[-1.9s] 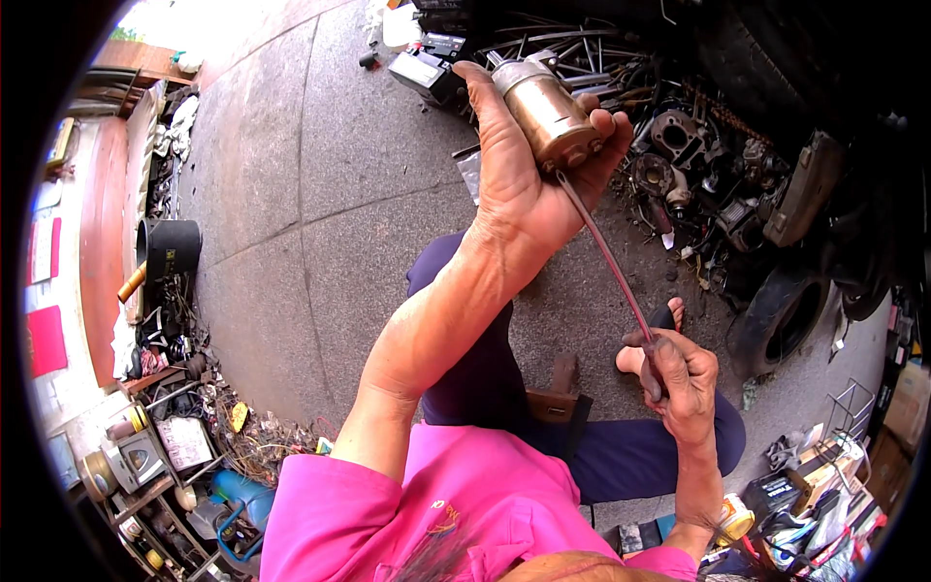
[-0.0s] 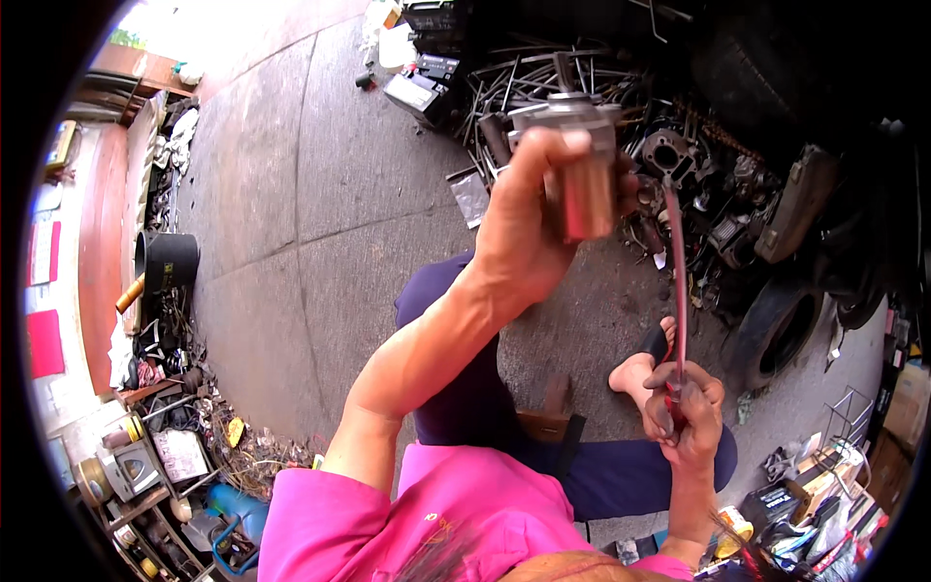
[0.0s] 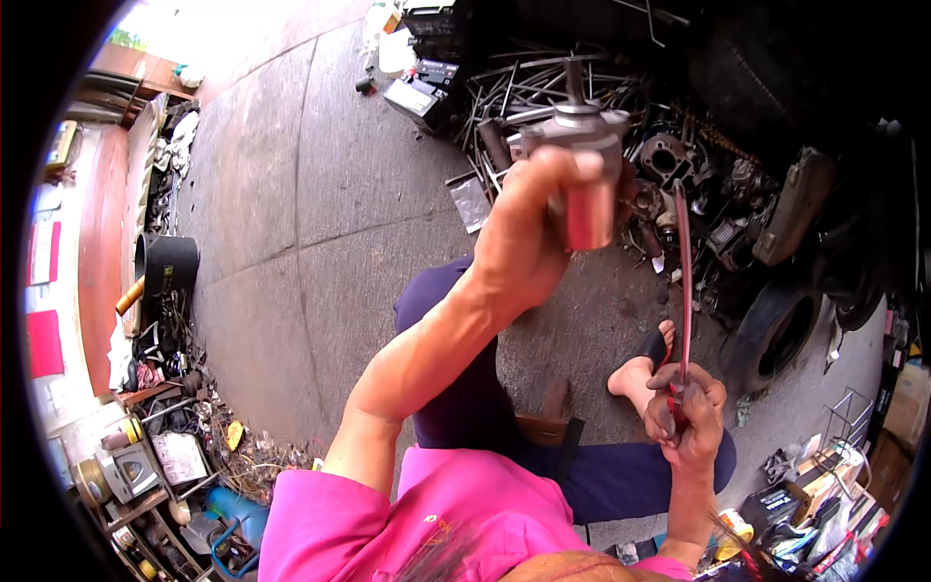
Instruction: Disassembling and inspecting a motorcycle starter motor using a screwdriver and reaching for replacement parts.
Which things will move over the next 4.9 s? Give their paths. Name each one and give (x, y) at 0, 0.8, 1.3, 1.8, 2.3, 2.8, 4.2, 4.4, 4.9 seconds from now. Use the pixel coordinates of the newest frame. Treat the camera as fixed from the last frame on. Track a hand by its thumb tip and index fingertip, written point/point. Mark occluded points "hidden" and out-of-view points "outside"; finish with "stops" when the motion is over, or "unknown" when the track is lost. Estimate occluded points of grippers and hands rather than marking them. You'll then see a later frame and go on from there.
brass and silver starter motor: (580, 170) (630, 268) (620, 265) (635, 256) (629, 238) (539, 176) (559, 178) stops
long red-handled screwdriver: (685, 313) (699, 305) (691, 308) (694, 302) (697, 297) (646, 316) (631, 320) (623, 320) (616, 318)
left hand: (593, 155)/(612, 140) (609, 211)/(676, 162) (593, 187)/(670, 173) (667, 275)/(668, 184) (647, 199)/(653, 200) (474, 125)/(564, 148) (516, 130)/(572, 161) (509, 129)/(571, 160) (498, 131)/(567, 155)

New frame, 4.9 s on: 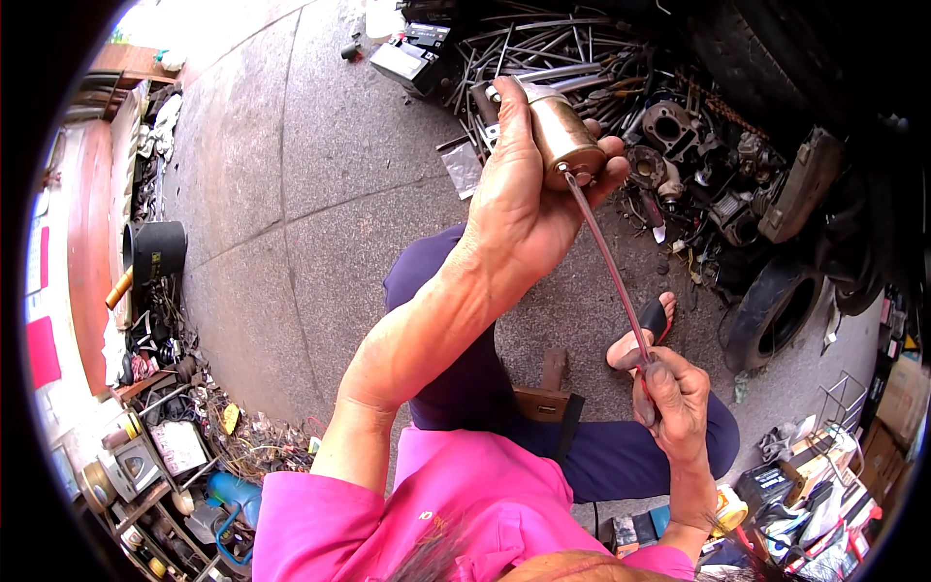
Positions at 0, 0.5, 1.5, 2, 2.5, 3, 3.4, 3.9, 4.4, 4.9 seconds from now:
brass and silver starter motor: (559, 137) (554, 110) (553, 99) (559, 132) (573, 146) (556, 135) (569, 143) (570, 155) stops
long red-handled screwdriver: (623, 292) (642, 294) (643, 292) (632, 291) (629, 289) (626, 287) (645, 288) (645, 292) (630, 292) (631, 290)
left hand: (497, 89)/(572, 117) (606, 114)/(576, 101) (625, 120)/(584, 94) (497, 82)/(570, 135) (522, 93)/(581, 141) (526, 88)/(560, 117) (517, 95)/(587, 135) (525, 116)/(592, 147) (540, 111)/(594, 150) (536, 109)/(599, 164)
right hand: (655, 368)/(627, 364) (670, 362)/(635, 365) (669, 346)/(634, 346) (656, 361)/(630, 353) (658, 356)/(626, 351) (653, 357)/(626, 352) (670, 362)/(632, 357) (673, 372)/(635, 368) (662, 368)/(633, 361) (661, 367)/(630, 363)

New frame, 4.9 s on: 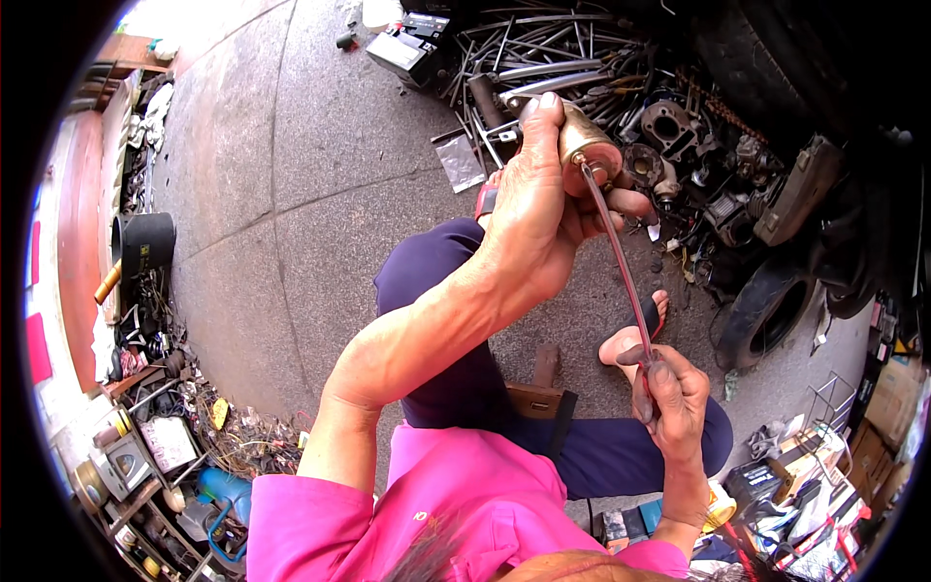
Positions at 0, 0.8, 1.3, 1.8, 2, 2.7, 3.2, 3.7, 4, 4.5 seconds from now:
brass and silver starter motor: (580, 148) (578, 130) (671, 333) (662, 355) (662, 353) (690, 329) (689, 322) (681, 310) (681, 306) (683, 302)
long red-handled screwdriver: (631, 288) (671, 285) (776, 263) (716, 265) (713, 267) (802, 307) (804, 321) (811, 317) (798, 298) (790, 290)
left hand: (543, 102)/(604, 160) (550, 83)/(605, 133) (697, 289)/(678, 360) (685, 290)/(658, 387) (680, 285)/(651, 382) (683, 370)/(683, 302) (672, 358)/(682, 290) (682, 363)/(689, 296) (683, 362)/(687, 283) (683, 340)/(691, 271)
right hand: (660, 366)/(628, 361) (692, 362)/(646, 362) (719, 301)/(729, 298) (706, 299)/(686, 311) (701, 298)/(687, 314) (764, 316)/(745, 321) (757, 330)/(745, 341) (744, 333)/(745, 344) (729, 333)/(728, 338) (706, 336)/(721, 322)

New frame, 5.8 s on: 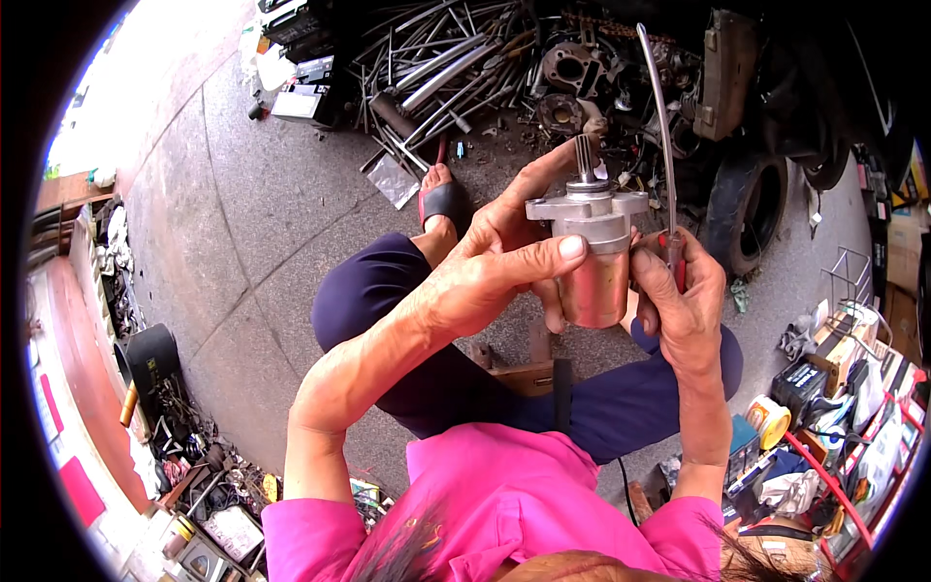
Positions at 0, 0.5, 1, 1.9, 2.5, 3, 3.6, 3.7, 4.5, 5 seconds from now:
brass and silver starter motor: (591, 247) (591, 222) (596, 205) (612, 219) (600, 224) (509, 160) (405, 142) (406, 143) (427, 137) (367, 131)
long red-handled screwdriver: (668, 160) (650, 195) (651, 178) (610, 187) (611, 202) (608, 163) (515, 239) (515, 238) (524, 229) (513, 223)
left hand: (582, 243)/(573, 151) (594, 262)/(565, 132) (621, 251)/(572, 137) (618, 278)/(565, 168) (604, 244)/(549, 179) (501, 105)/(522, 126) (357, 95)/(405, 113) (358, 96)/(406, 114) (377, 112)/(447, 119) (345, 101)/(385, 103)
right hand: (641, 254)/(644, 267) (641, 243)/(622, 260) (618, 269)/(611, 250) (667, 235)/(598, 253) (671, 212)/(598, 241) (623, 257)/(623, 228) (604, 309)/(603, 266) (603, 308)/(602, 265) (598, 302)/(601, 257) (583, 259)/(601, 232)

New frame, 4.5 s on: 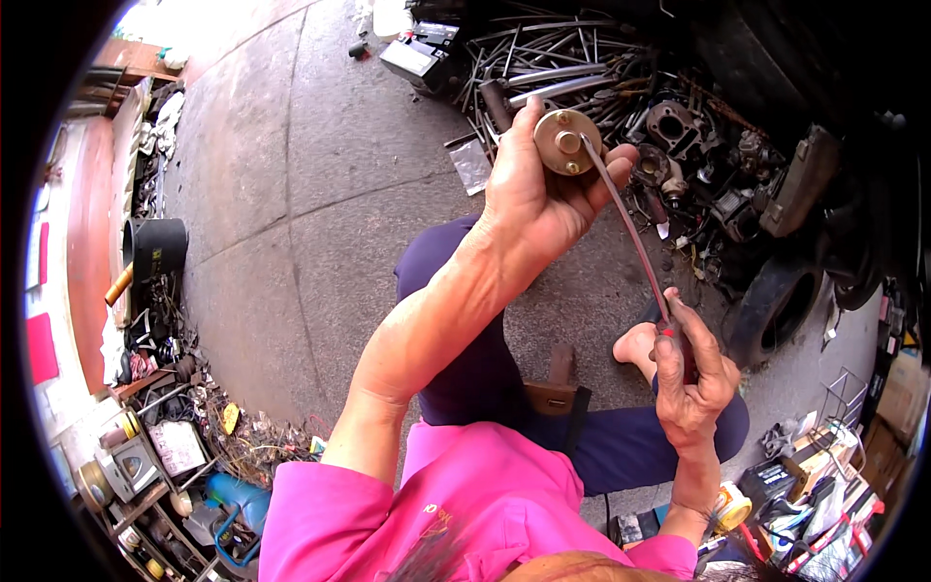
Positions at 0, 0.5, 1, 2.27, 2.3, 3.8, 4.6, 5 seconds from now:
brass and silver starter motor: (564, 141) (507, 110) (364, 153) (308, 223) (306, 226) (328, 240) (309, 215) (301, 214)
long red-handled screwdriver: (643, 258) (645, 246) (650, 220) (528, 285) stops
steel T-handle socket wrench: hidden hidden hidden hidden hidden (544, 60) (450, 188) (429, 230)
left hand: (531, 97)/(585, 133) (501, 74)/(532, 92) (346, 121)/(357, 124) (289, 201)/(308, 198) (282, 207)/(301, 204) (315, 239)/(337, 236) (284, 203)/(304, 191) (264, 203)/(294, 198)
right hand: (664, 341)/(680, 303) (664, 301)/(685, 283) (660, 210)/(673, 209) (533, 324)/(542, 326) (519, 343)/(529, 345) (547, 56)/(549, 60) (546, 258)/(505, 223) (536, 299)/(506, 260)

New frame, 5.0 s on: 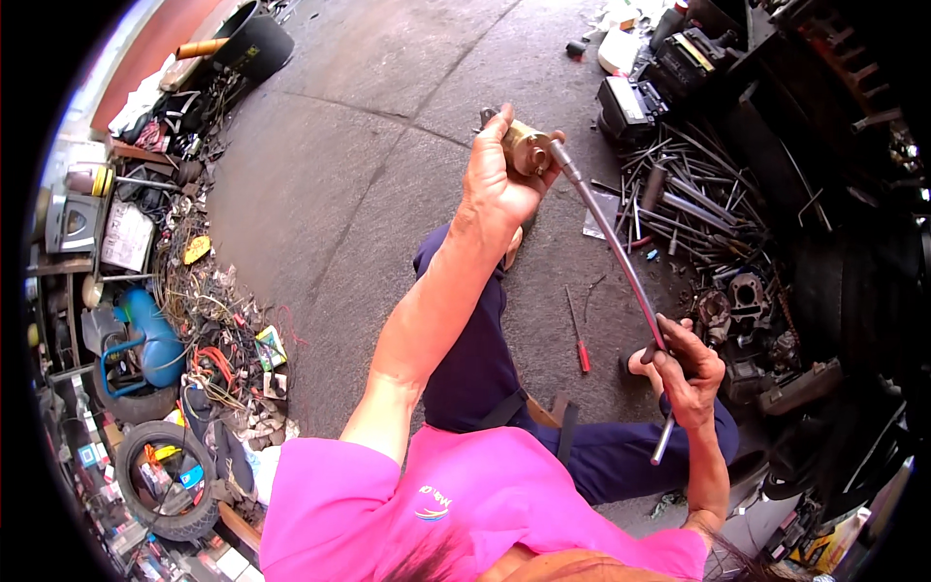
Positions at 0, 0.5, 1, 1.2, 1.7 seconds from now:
brass and silver starter motor: (521, 147) (514, 136) (493, 153) (493, 161) (526, 178)
steel T-handle socket wrench: (620, 255) (618, 275) (645, 284) (674, 304) (662, 326)
left hand: (508, 108)/(518, 128) (524, 116)/(516, 119) (495, 124)/(495, 133) (495, 130)/(496, 139) (526, 148)/(526, 155)
right hand: (658, 356)/(662, 318) (672, 362)/(652, 326) (674, 334)/(657, 316) (675, 329)/(666, 333) (656, 338)/(649, 345)

